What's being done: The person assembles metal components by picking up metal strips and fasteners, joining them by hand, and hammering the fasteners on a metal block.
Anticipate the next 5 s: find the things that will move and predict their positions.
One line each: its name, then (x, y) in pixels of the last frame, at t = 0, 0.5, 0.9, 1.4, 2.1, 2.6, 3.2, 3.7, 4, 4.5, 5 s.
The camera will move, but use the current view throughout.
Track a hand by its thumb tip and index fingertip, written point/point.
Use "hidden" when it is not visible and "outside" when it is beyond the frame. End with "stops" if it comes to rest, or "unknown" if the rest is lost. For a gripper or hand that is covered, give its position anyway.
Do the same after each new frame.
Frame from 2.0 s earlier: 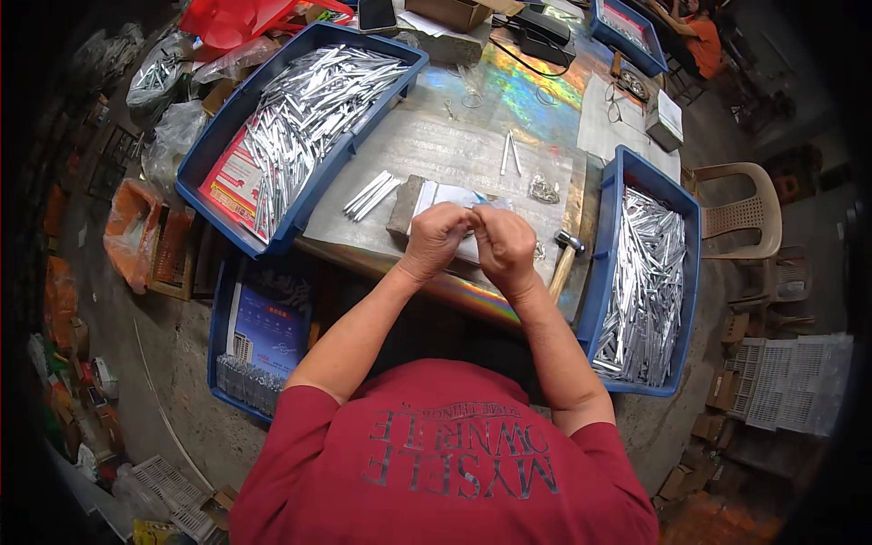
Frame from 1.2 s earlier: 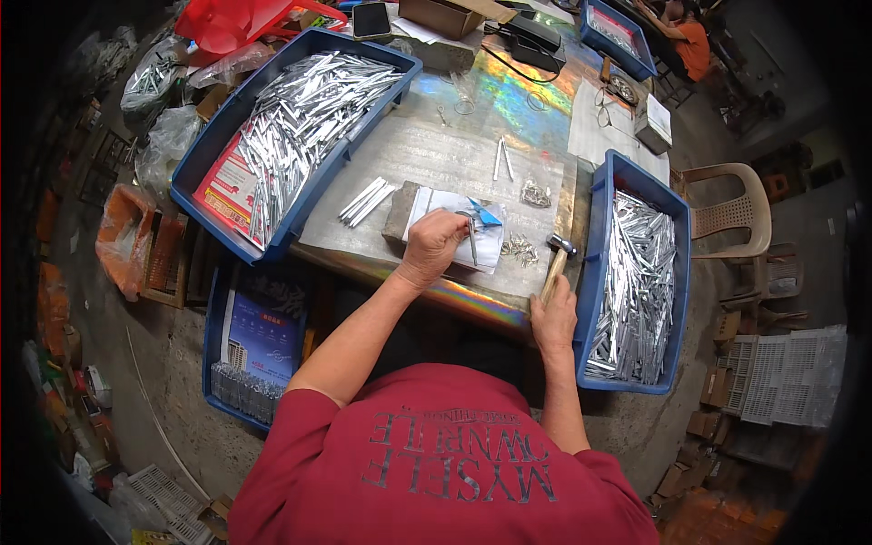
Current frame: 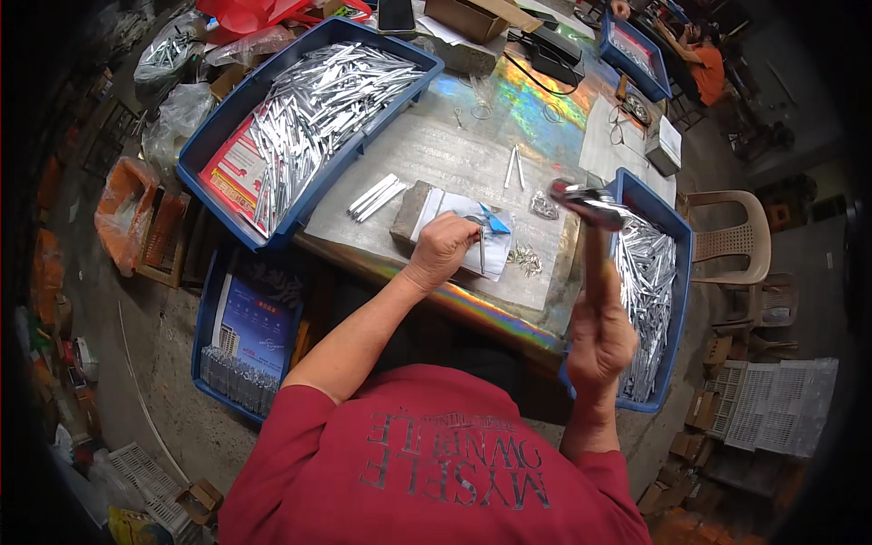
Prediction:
wooden-handled hammer: (594, 243) (553, 254) (561, 273) (558, 279) stops
thin silver metal strip: (482, 251) (482, 248) (475, 239) (463, 224) (477, 306) (483, 294) (380, 190) (376, 183) hidden hidden hidden
left hand: (477, 235)/(478, 230) (479, 235)/(477, 232) (472, 227)/(471, 224) (462, 213)/(462, 209) (473, 300)/(475, 292) (471, 300)/(471, 295) (360, 198)/(357, 197) (366, 199)/(365, 198) (276, 167)/(274, 169) (262, 187)/(259, 186) (410, 221)/(415, 211)
right hand: (579, 301)/(606, 262) (548, 289)/(560, 260) (555, 290)/(560, 273) (547, 295)/(550, 283) (475, 306)/(480, 288) (496, 286)/(490, 289) (500, 287)/(492, 274) (492, 292)/(481, 286) (490, 294)/(479, 290) (482, 300)/(473, 296) (472, 300)/(464, 297)

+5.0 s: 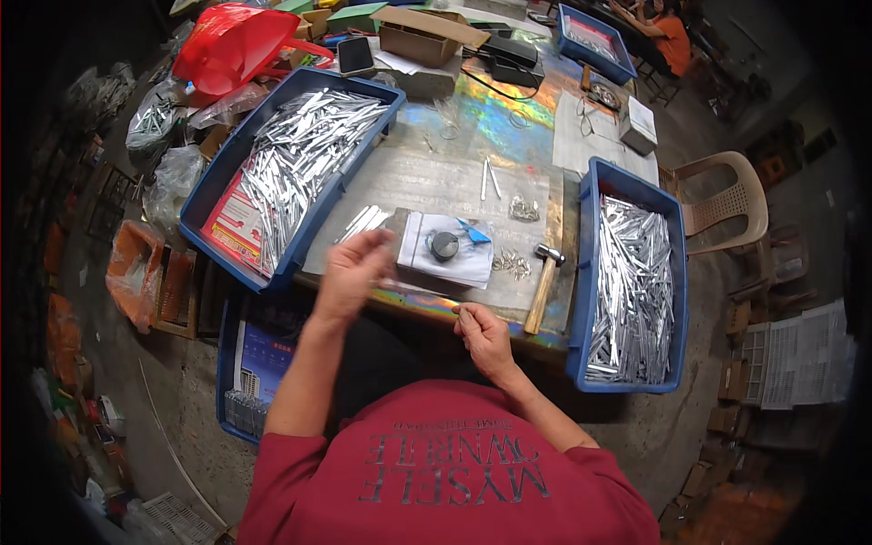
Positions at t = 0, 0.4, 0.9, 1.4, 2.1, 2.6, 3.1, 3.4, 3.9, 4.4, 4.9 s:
thin silver metal strip: (409, 287) (455, 288) (462, 290) (464, 301) (456, 309) (453, 306) (446, 308) (448, 310) (436, 292) stops
left hand: (389, 248)/(393, 239) (459, 289)/(463, 286) (473, 307)/(476, 309) (452, 290)/(457, 272) (446, 321)/(444, 315) (445, 323)/(444, 320) (444, 326)/(447, 321) (446, 329)/(449, 324) (445, 307)/(446, 309) (449, 289)/(451, 291) (445, 292)/(449, 293)

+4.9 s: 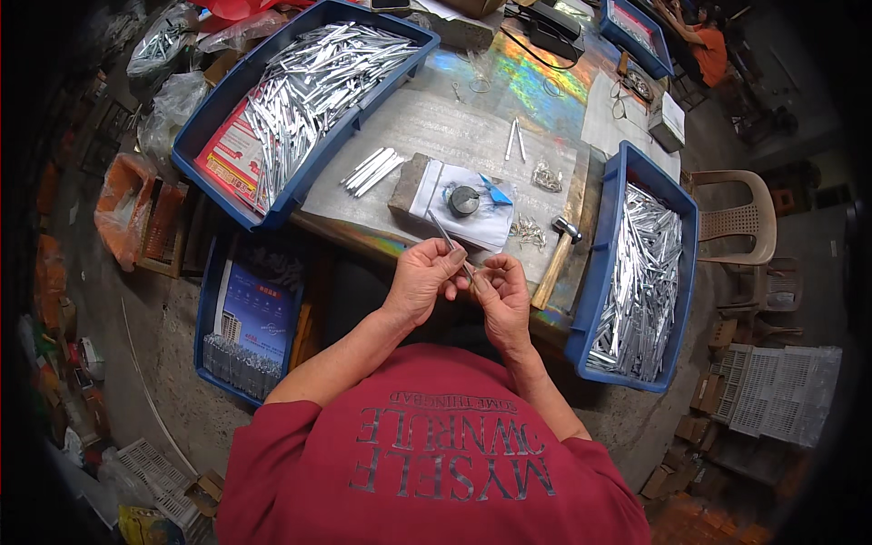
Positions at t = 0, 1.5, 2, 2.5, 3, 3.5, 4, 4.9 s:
wooden-handled hammer: (556, 259) (556, 259) (556, 259) (556, 259) (556, 259) (556, 259) (563, 246) (558, 195)
thin silver metal strip: (448, 241) (442, 241) (441, 183) (449, 178) (476, 198) (475, 206) (479, 216) (479, 215)
left hand: (460, 249)/(462, 251) (455, 247)/(457, 252) (457, 192)/(456, 194) (462, 188)/(459, 189) (473, 199)/(470, 196) stops
right hand: (480, 277)/(488, 261) (473, 269)/(467, 272) (489, 273)/(477, 272) (500, 282)/(490, 283) (489, 183)/(492, 176) (475, 219)/(478, 203) (542, 260)/(561, 244) (560, 253)/(579, 208)

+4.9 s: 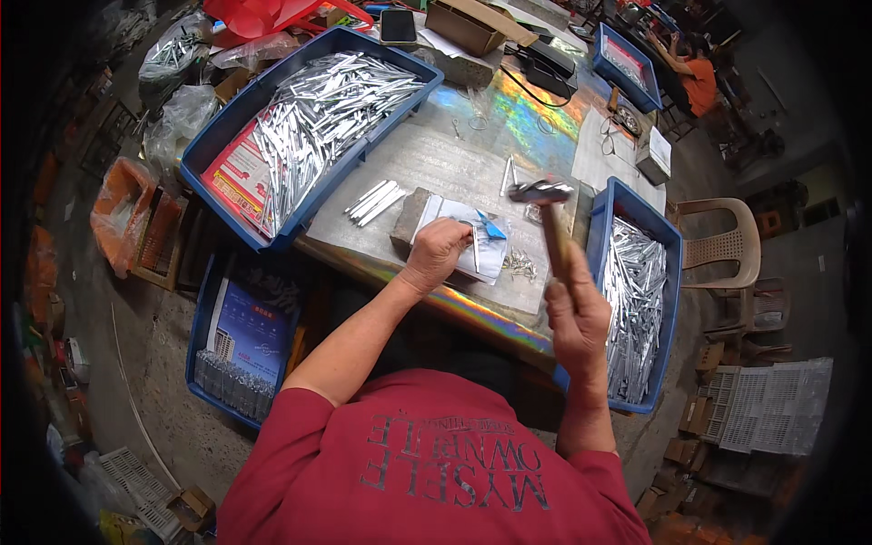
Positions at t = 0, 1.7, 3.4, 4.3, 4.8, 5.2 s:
wooden-handled hammer: (552, 232) (551, 280) stops
thin silver metal strip: (476, 248) (468, 264) (373, 191) hidden hidden hidden
thin silver metal strip: hidden hidden hidden hidden (326, 200) (430, 272)
left hand: (472, 237)/(470, 232) (466, 256)/(464, 255) (369, 214)/(363, 214) (272, 193)/(268, 188) (326, 175)/(326, 174) (431, 252)/(430, 251)
right hand: (552, 284)/(570, 243) (528, 295)/(544, 277) (508, 291)/(493, 289) (499, 293)/(488, 294) (494, 298)/(481, 298) (454, 304)/(442, 307)

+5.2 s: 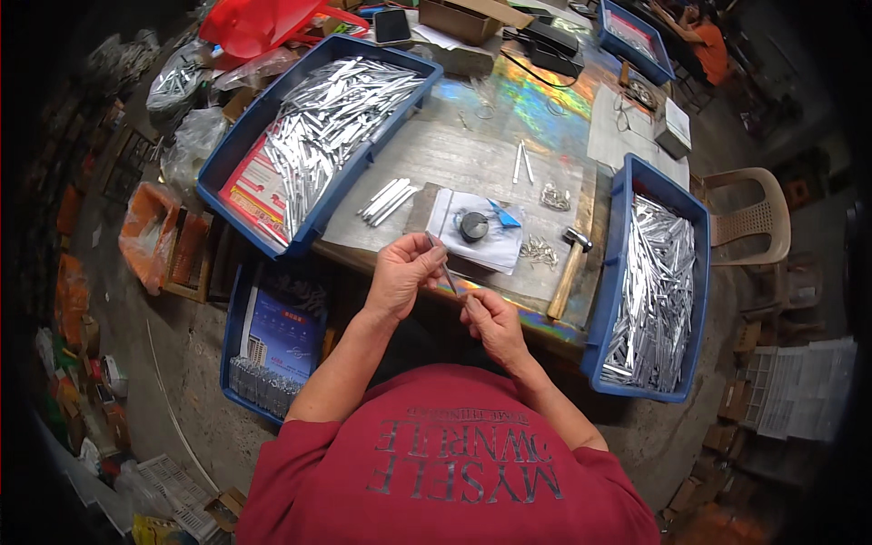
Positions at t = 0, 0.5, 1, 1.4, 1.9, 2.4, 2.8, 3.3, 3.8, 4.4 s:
thin silver metal strip: (444, 267) (471, 299) (470, 291) (470, 288) (475, 283) (478, 275) (458, 267) stops
left hand: (443, 248)/(442, 247) (464, 301)/(458, 294) (455, 302)/(456, 294) (460, 305)/(463, 298) (475, 305)/(476, 304) (483, 298)/(482, 305) (469, 278)/(471, 278) stops
right hand: (471, 298)/(461, 302) (500, 300)/(494, 312) (535, 260)/(537, 261) (538, 267)/(537, 262) (533, 270)/(531, 276) (494, 293)/(491, 298) (492, 293)/(485, 305) (490, 292)/(483, 303) (492, 289)/(484, 300) (491, 287)/(484, 294)

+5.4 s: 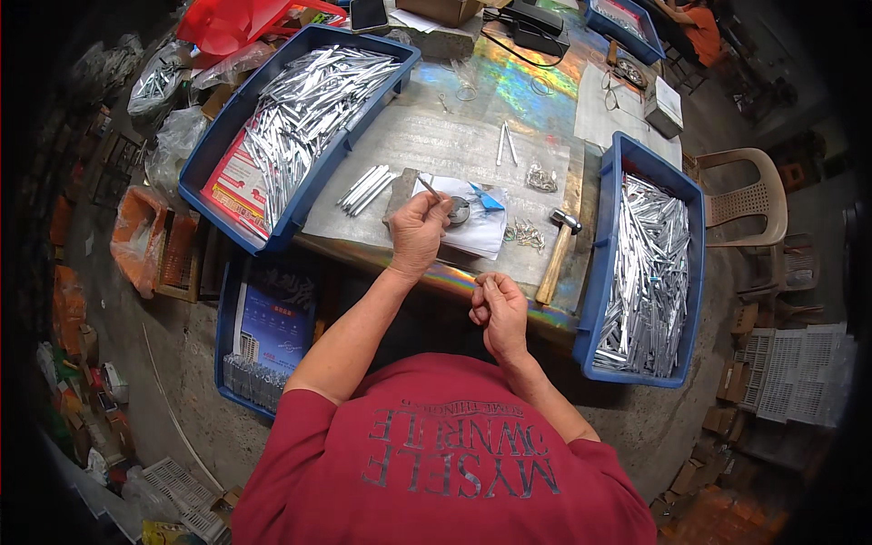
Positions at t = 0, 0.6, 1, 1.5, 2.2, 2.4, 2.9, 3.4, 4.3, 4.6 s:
wooden-handled hammer: (556, 253) (556, 253) (556, 253) (556, 253) (562, 232) (515, 231) (486, 215) (504, 227) (560, 242) (559, 246)
thin silver metal strip: (431, 191) (463, 203) (466, 207) (469, 219) (473, 227) (474, 228) (478, 227) (476, 229) (451, 221) (483, 263)
left hand: (450, 201)/(449, 201) (462, 208)/(461, 204) (466, 211)/(464, 206) (466, 209)/(462, 205) (467, 210)/(465, 205) (470, 211)/(467, 206) (470, 212)/(468, 208) (469, 208)/(466, 205) (460, 211)/(456, 214) (478, 255)/(476, 251)

